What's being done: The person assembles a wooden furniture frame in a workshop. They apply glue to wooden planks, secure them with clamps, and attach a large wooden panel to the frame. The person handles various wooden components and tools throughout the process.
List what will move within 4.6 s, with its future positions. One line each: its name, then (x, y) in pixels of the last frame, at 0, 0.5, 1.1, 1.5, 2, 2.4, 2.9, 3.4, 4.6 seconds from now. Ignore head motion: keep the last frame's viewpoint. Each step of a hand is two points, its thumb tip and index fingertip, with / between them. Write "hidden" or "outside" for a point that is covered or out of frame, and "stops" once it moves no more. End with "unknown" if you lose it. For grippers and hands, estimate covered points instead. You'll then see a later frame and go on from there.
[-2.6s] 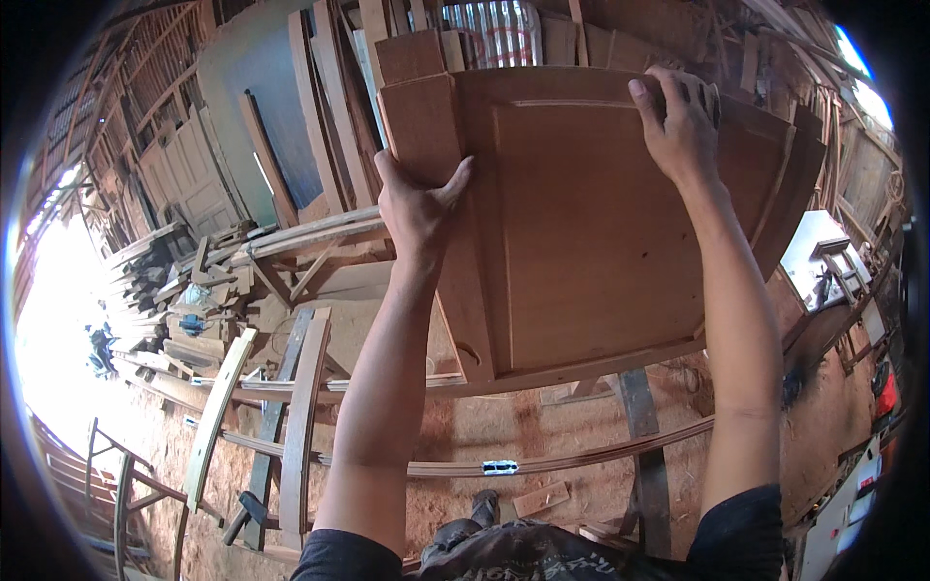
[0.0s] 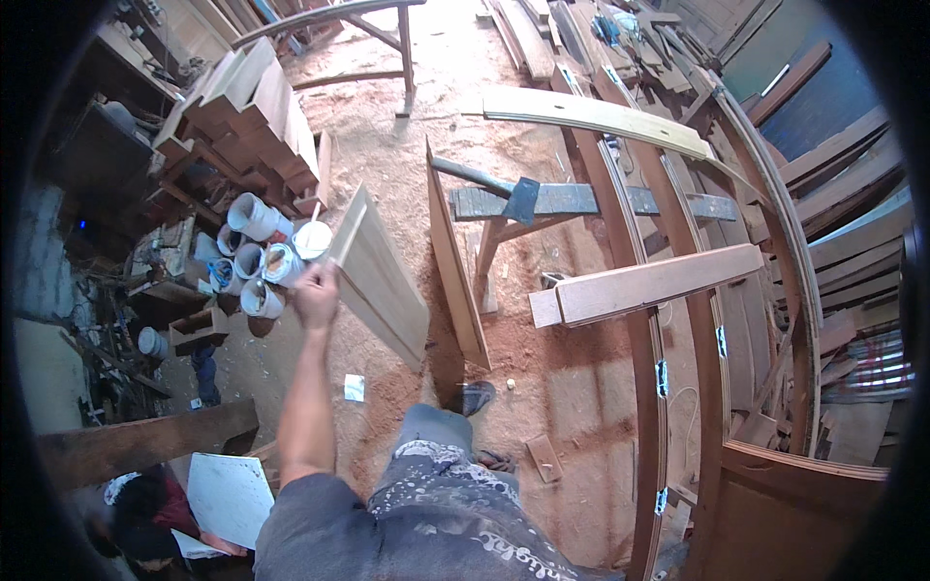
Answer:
bevelled wooden panel: (378, 276) (211, 233) (692, 253) (812, 282) (867, 251) (870, 334) (856, 380) (859, 380) (852, 393)
left hand: (327, 260)/(325, 279) (153, 291)/(165, 282) (592, 330)/(578, 211) (804, 267)/(762, 191) (854, 254)/(836, 212) (851, 319)/(853, 296) (844, 362)/(847, 341) (845, 368)/(846, 345) (843, 375)/(844, 351)

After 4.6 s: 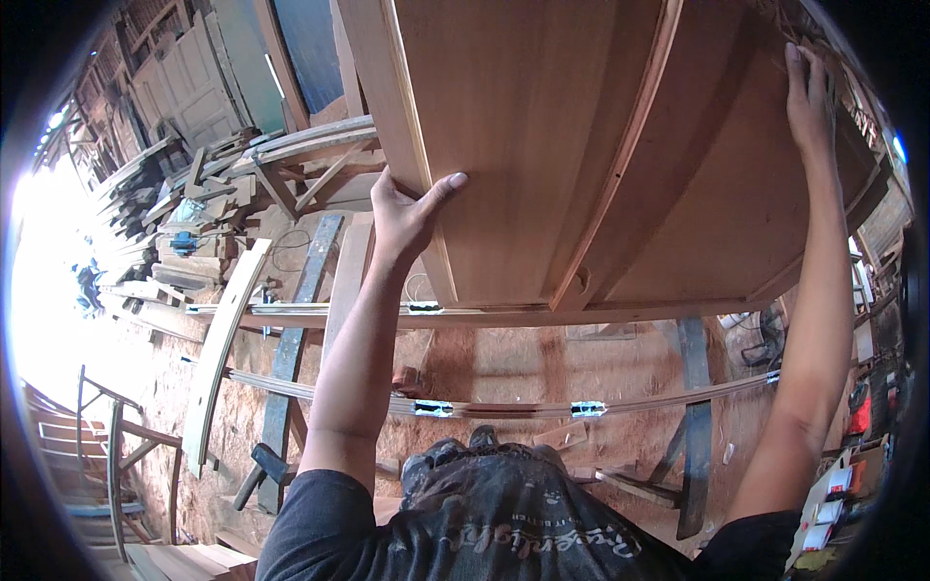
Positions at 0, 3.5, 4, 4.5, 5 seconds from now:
bevelled wooden panel: (501, 145) (522, 153) (531, 144) (528, 148) (529, 121)
left hand: (461, 176)/(439, 162) (477, 185)/(457, 175) (479, 183)/(458, 172) (479, 193)/(456, 180) (457, 215)/(435, 193)

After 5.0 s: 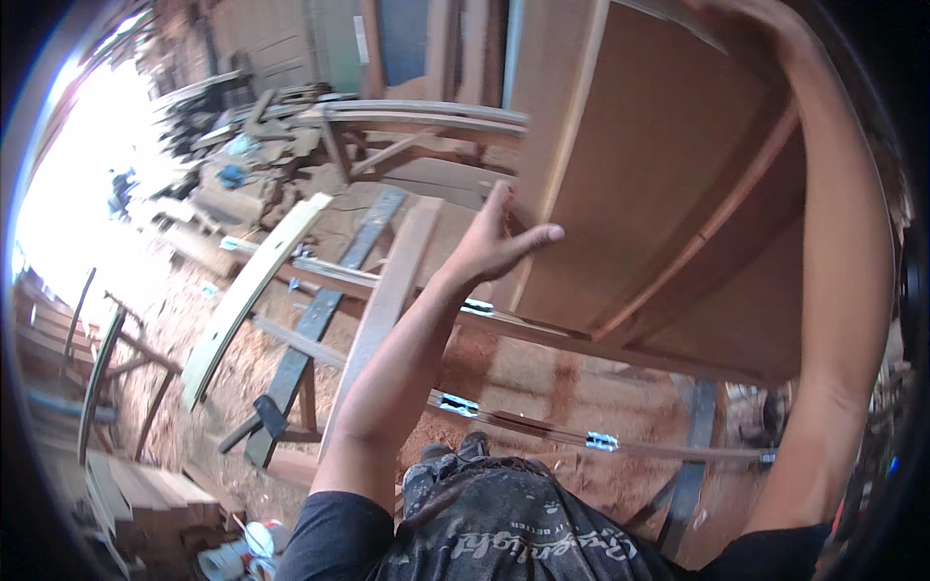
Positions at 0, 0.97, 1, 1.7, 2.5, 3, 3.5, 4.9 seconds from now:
bevelled wooden panel: (647, 167) (636, 181) (640, 178) (634, 180) (639, 176) (626, 157) (634, 146) (613, 195)
brown wooden rail with tenons: (382, 308) (258, 213) (249, 197) (292, 166) (390, 127) (468, 113) (497, 108) (490, 151)
left hand: (548, 230)/(528, 202) (243, 222)/(231, 197) (219, 202)/(211, 178) (157, 102)/(195, 88) outside/(345, 3) (485, 40)/(445, 36) (539, 77)/(466, 42) (471, 328)/(438, 305)
right hand: outside outside/(698, 10) outside/(697, 9) outside outside/(699, 2) outside/(696, 9) outside/(697, 13) outside

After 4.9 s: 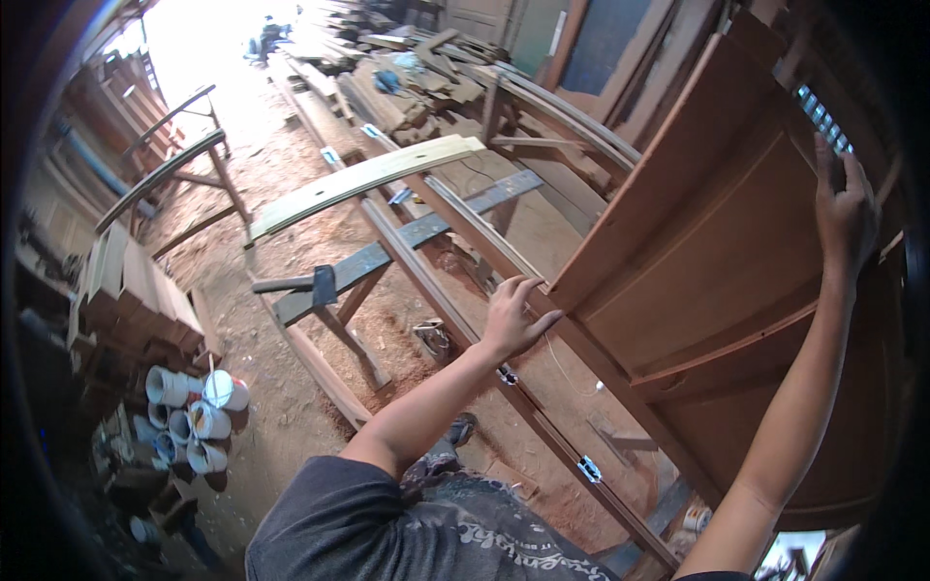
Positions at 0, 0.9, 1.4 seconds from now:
bevelled wooden panel: (719, 269) (724, 307) hidden
pale yellow wooden plank: (363, 177) (377, 176) (349, 218)
left hand: (555, 311)/(540, 277) (346, 216)/(338, 179) (374, 243)/(327, 242)
right hand: (819, 143)/(838, 151) (860, 201)/(864, 197) unknown

